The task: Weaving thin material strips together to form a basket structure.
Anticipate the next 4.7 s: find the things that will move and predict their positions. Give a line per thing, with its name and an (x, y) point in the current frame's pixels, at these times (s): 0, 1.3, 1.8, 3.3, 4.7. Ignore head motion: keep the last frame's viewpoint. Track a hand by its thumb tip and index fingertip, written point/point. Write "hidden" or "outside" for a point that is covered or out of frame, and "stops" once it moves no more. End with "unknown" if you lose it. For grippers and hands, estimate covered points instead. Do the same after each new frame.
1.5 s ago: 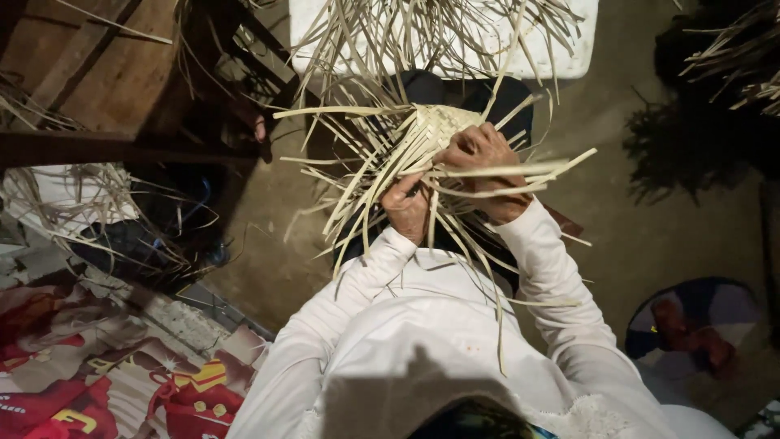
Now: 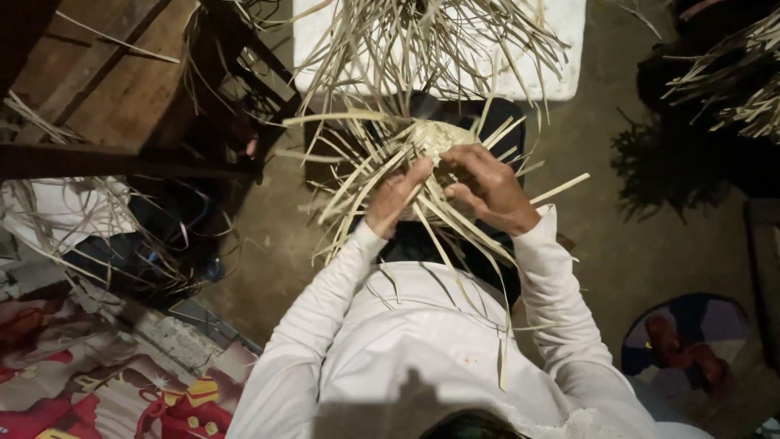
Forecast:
left hand: (442, 162)/(428, 190) (409, 195)/(406, 196) (405, 206)/(408, 199) (424, 189)/(417, 194) (419, 191)/(425, 186)
right hand: (446, 185)/(445, 154) (413, 189)/(421, 192) (410, 198)/(407, 195) (496, 161)/(496, 159) (429, 202)/(440, 204)

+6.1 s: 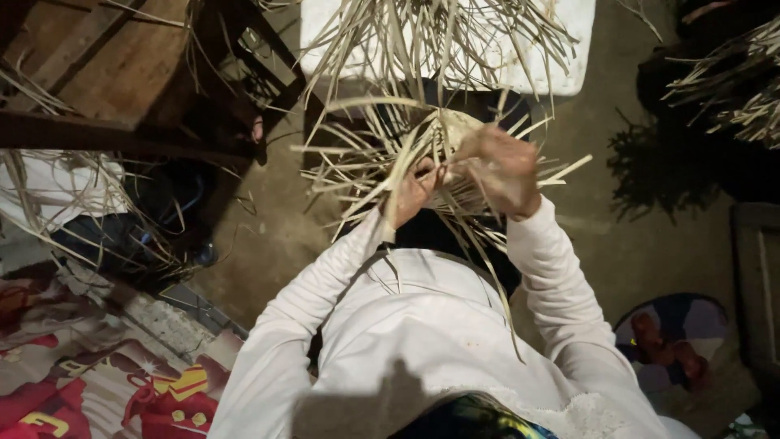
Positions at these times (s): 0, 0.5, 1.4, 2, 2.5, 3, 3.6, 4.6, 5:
partly woven straw basket: (441, 149) (444, 147) (445, 148) (445, 149) (438, 150) (448, 150) (448, 145) (461, 139) (464, 141)
left hand: (425, 162)/(425, 160) (430, 170)/(432, 154) (435, 173)/(437, 163) (445, 164)/(440, 173) (450, 163)/(440, 164) (453, 172)/(449, 169) (456, 168)/(448, 168) (474, 192)/(461, 182) (462, 195)/(453, 184)
right hand: (455, 159)/(460, 165) (450, 161)/(449, 152) (475, 174)/(471, 169) (457, 175)/(461, 179) (467, 146)/(459, 138) (506, 112)/(510, 127) (488, 124)/(485, 120) (510, 137)/(502, 143) (522, 188)/(512, 189)

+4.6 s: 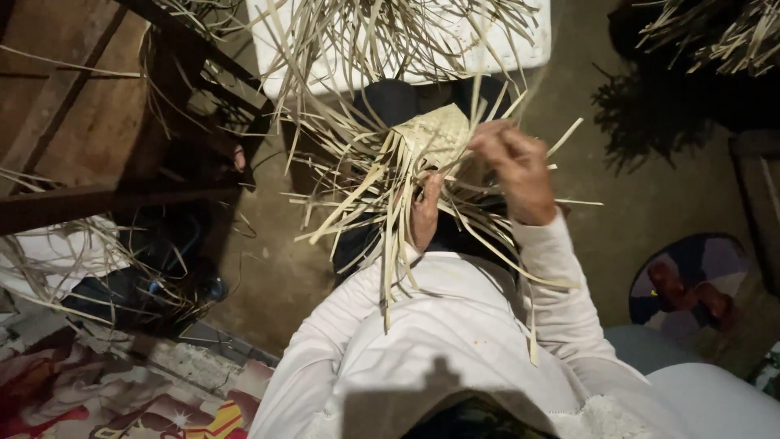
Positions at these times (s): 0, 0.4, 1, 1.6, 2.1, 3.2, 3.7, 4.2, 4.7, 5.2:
left hand: (455, 190)/(440, 183) (444, 195)/(433, 185) (439, 180)/(436, 180) (428, 181)/(427, 184) (420, 191)/(419, 191) (376, 231)/(376, 225) (413, 205)/(412, 197) (427, 197)/(425, 188) stops
right hand: (472, 139)/(466, 146) (495, 187)/(485, 188) (449, 193)/(443, 201) (446, 183)/(440, 187) (447, 187)/(441, 187) (444, 175)/(444, 182) (446, 171)/(443, 181) (443, 169)/(445, 182) (450, 168)/(448, 176) (460, 184)/(463, 174)

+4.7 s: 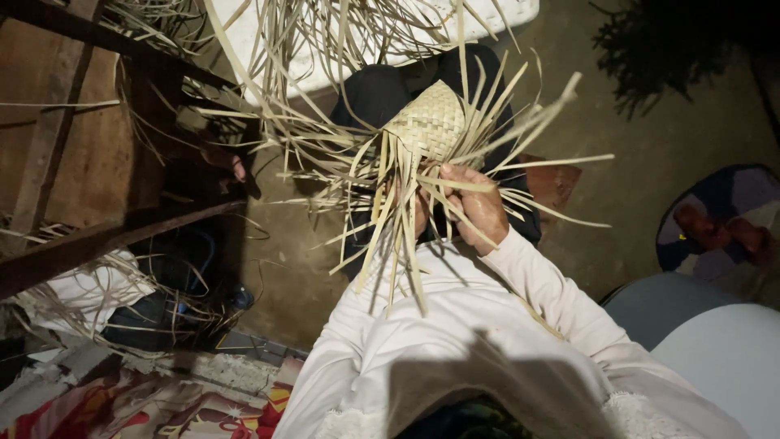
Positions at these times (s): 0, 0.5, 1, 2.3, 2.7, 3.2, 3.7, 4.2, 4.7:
left hand: (429, 190)/(421, 180) (430, 185)/(423, 175) (434, 175)/(428, 166) (445, 162)/(413, 157) (445, 167)/(424, 163) (434, 164)/(428, 161) (426, 169)/(425, 164) (419, 175)/(419, 173) (422, 171)/(419, 172)
right hand: (442, 164)/(441, 172) (454, 182)/(455, 173) (435, 172)/(442, 168) (437, 172)/(448, 170) (451, 172)/(456, 178) (437, 166)/(446, 165) (439, 152)/(446, 148) (452, 120)/(466, 120) (439, 147)/(453, 146)

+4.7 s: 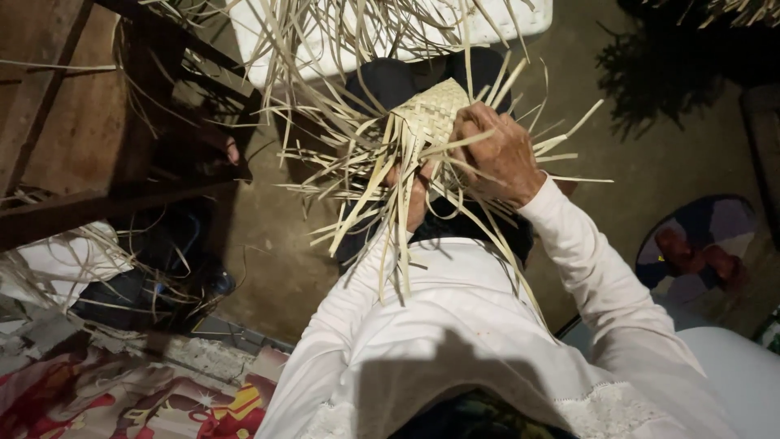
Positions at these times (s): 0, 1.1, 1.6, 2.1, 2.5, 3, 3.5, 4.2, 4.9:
partly woven straw basket: (431, 128) (430, 130) (429, 129) (427, 127) (423, 129) stops
left hand: (426, 166)/(424, 167) (430, 157)/(433, 147) (401, 150)/(406, 144) (423, 162)/(420, 146) (431, 152)/(424, 153) (419, 156)/(415, 160) (429, 149)/(419, 146) (427, 160)/(413, 153) (419, 160)/(410, 146)
right hand: (450, 141)/(464, 141) outside/(558, 3) (589, 27)/(585, 25) (460, 131)/(464, 131) (446, 153)/(445, 150) (408, 141)/(426, 143) (440, 113)/(435, 104) (429, 152)/(430, 136) (421, 147)/(422, 141)

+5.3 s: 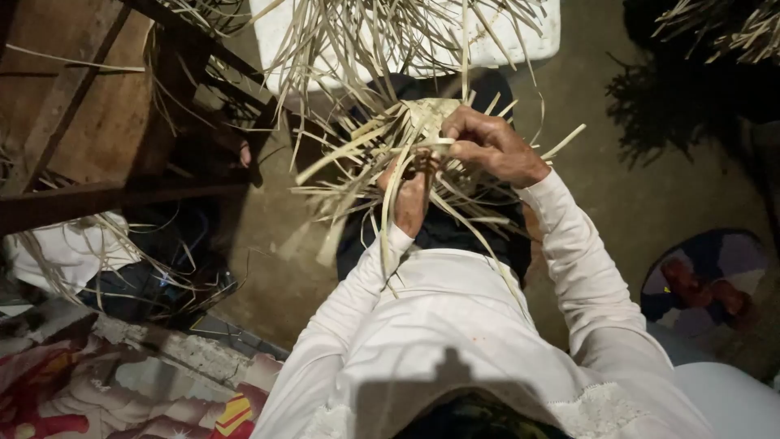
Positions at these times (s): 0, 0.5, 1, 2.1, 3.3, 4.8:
partly woven straw basket: (433, 137) (439, 138) (438, 140) (428, 154) (425, 147) (421, 138)
left hand: (439, 158)/(428, 161) (429, 144)/(422, 169) (432, 141)/(424, 165) (406, 171)/(408, 181) (408, 176)/(403, 170) (396, 169)/(393, 169)
right hand: (447, 147)/(446, 145) (527, 159)/(528, 158) (441, 155)/(437, 146) (414, 178)/(424, 175) (408, 162)/(418, 168) (401, 164)/(403, 158)

